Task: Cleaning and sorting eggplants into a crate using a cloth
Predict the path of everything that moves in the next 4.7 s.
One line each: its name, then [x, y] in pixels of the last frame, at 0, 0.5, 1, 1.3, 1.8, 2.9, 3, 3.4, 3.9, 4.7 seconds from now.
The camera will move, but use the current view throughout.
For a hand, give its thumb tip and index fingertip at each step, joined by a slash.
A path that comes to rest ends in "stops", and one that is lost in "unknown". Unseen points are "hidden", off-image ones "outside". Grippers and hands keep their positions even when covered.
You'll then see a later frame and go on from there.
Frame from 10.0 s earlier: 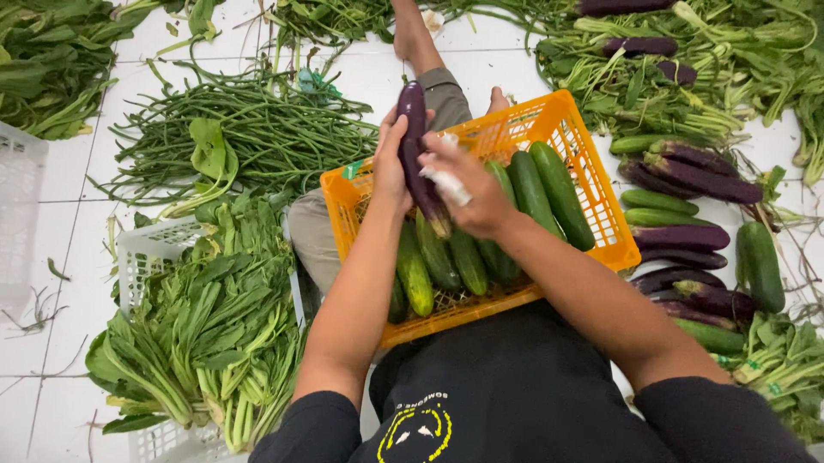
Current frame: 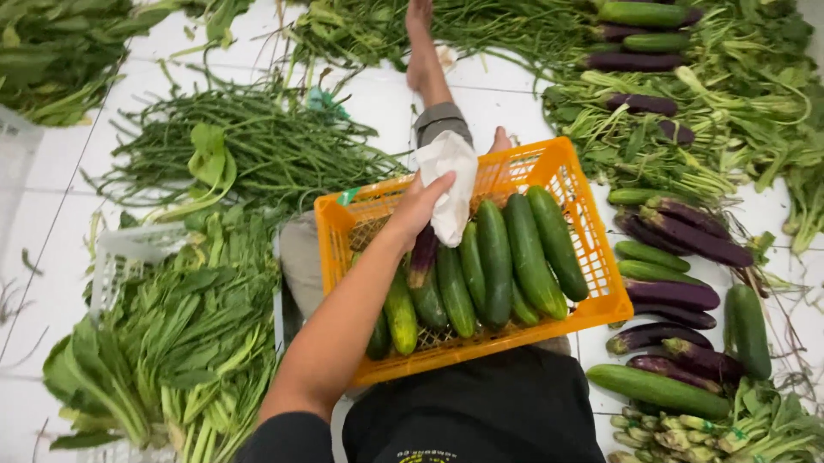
long purple eggplant: [424, 238] [424, 237] [425, 230] [422, 224] [434, 235] [457, 229] [461, 223] [457, 210] [454, 218] [450, 203]
white wiping cloth: [448, 184] [446, 187] [445, 177] [444, 170] [432, 165] [496, 179] [503, 178] [477, 195] [477, 220] [494, 217]
left hand: [454, 171]/[443, 160] [450, 176]/[442, 165] [448, 171]/[438, 163] [448, 162]/[438, 155] [434, 169]/[435, 171] [485, 205]/[470, 188] [486, 203]/[472, 194] [484, 219]/[467, 192] [465, 245]/[459, 158] [469, 205]/[463, 199]

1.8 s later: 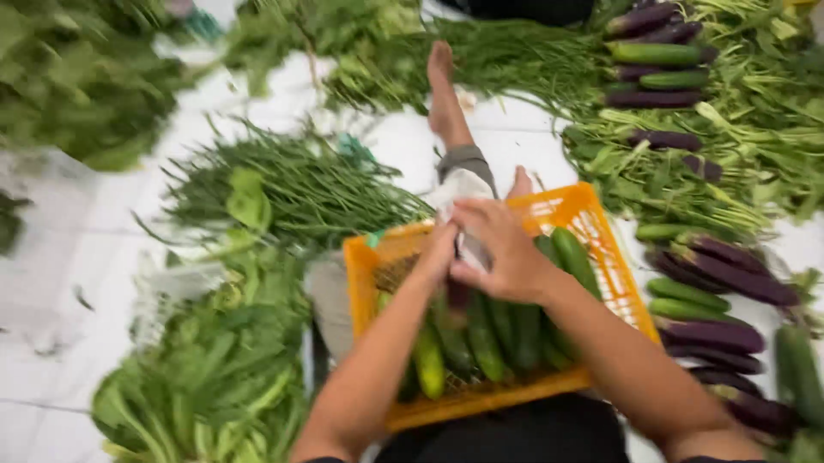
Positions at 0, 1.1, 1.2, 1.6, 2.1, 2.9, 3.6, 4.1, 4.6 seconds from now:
long purple eggplant: [461, 266] [485, 261] [490, 255] [486, 242] [483, 251] [479, 236] [495, 230] [510, 260] [530, 251]
white wiping cloth: [461, 199] [524, 213] [531, 212] [506, 229] [505, 253] [523, 250] [551, 218] [532, 227] [559, 227]
left hand: [462, 203]/[462, 204] [514, 238]/[497, 220] [515, 237]/[500, 227] [513, 252]/[495, 225] [494, 278]/[488, 193] [498, 238]/[490, 231] [498, 215]/[495, 211] [511, 232]/[534, 268] [537, 285]/[534, 254]
right hand: [451, 260]/[454, 221] [500, 221]/[520, 200] [515, 210]/[529, 200] [511, 224]/[509, 221] [516, 240]/[491, 231] [500, 247]/[511, 254] [588, 196]/[548, 183] [525, 214]/[528, 212] [539, 218]/[550, 206]

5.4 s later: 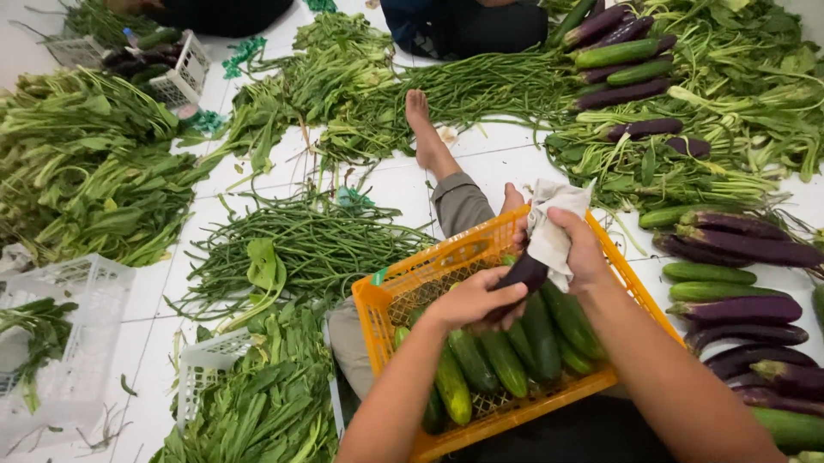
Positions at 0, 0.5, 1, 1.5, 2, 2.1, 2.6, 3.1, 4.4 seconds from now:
long purple eggplant: [525, 270] [514, 265] [519, 262] [490, 281] [471, 267] [480, 269] [456, 259] [454, 264] [470, 283]
white wiping cloth: [554, 228] [546, 234] [553, 232] [524, 233] [503, 250] [510, 245] [504, 253] [546, 204] [483, 227]
left hand: [525, 291]/[533, 280] [511, 283]/[512, 277] [523, 288]/[514, 273] [496, 256]/[504, 256] [492, 248]/[483, 235] [503, 262]/[490, 239] [480, 254]/[468, 236] [452, 223]/[452, 225] [461, 233]/[470, 238]
right hand: [548, 212]/[520, 222] [544, 209]/[543, 206] [562, 199]/[554, 208] [513, 222]/[511, 216] [495, 233]/[493, 202] [494, 230]/[490, 209] [517, 246]/[502, 232] [535, 216]/[557, 191] [492, 260]/[496, 243]

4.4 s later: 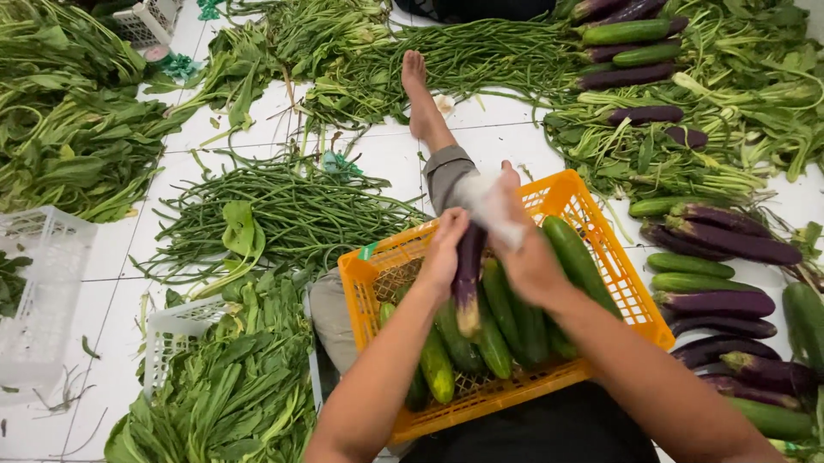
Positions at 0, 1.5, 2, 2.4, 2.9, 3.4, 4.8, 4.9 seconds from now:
long purple eggplant: [469, 264] [439, 245] [424, 229] [436, 243] [442, 252] [456, 261] [433, 236] [435, 239]
white wiping cloth: [487, 206] [543, 183] [446, 284] [522, 202] [446, 259] [550, 176] [456, 291] [474, 289]
left hand: [464, 211]/[471, 216] [435, 196]/[452, 213] [416, 196]/[428, 208] [419, 192]/[453, 218] [436, 202]/[448, 209] [459, 208]/[461, 211] [408, 200]/[440, 203] [406, 197]/[445, 199]
right hand: [493, 241]/[498, 223] [542, 198]/[536, 191] [471, 296]/[439, 290] [538, 220]/[536, 194] [465, 279]/[437, 256] [525, 190]/[529, 190] [467, 307]/[447, 295] [480, 292]/[469, 280]

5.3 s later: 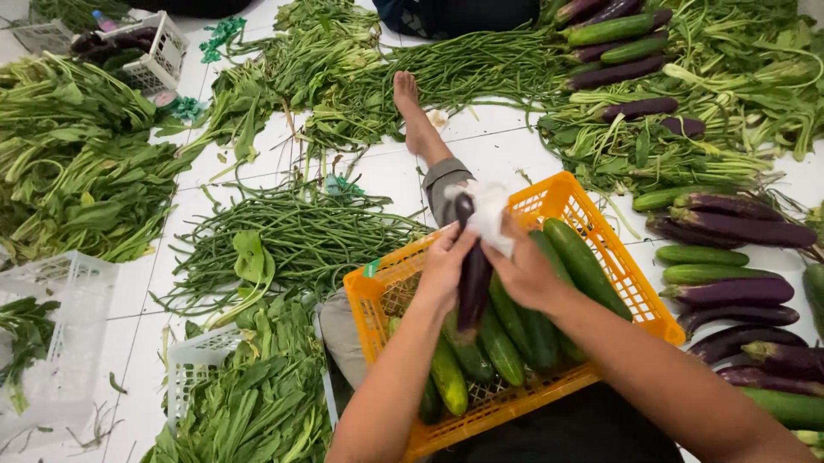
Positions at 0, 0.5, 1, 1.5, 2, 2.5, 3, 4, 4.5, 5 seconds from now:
long purple eggplant: [474, 268] [422, 246] [472, 277] [471, 277] [469, 270] [464, 280] [442, 268] [435, 265] [481, 280] [503, 251]
white wiping cloth: [485, 212] [461, 288] [501, 211] [512, 219] [513, 197] [500, 197] [488, 259] [451, 270] [503, 197] [532, 199]
left hand: [474, 228]/[475, 227] [398, 211]/[435, 216] [490, 240]/[489, 245] [508, 261]/[490, 242] [476, 229]/[477, 224] [458, 217]/[468, 220] [419, 210]/[454, 225] [414, 210]/[439, 221] [492, 223]/[480, 219] [525, 259]/[508, 238]
right hand: [480, 236]/[482, 227] [472, 293]/[457, 283] [496, 211]/[497, 228] [497, 221]/[515, 224] [508, 204]/[512, 228] [490, 213]/[486, 195] [497, 242]/[495, 247] [465, 292]/[439, 269] [505, 213]/[504, 204] [521, 203]/[525, 198]

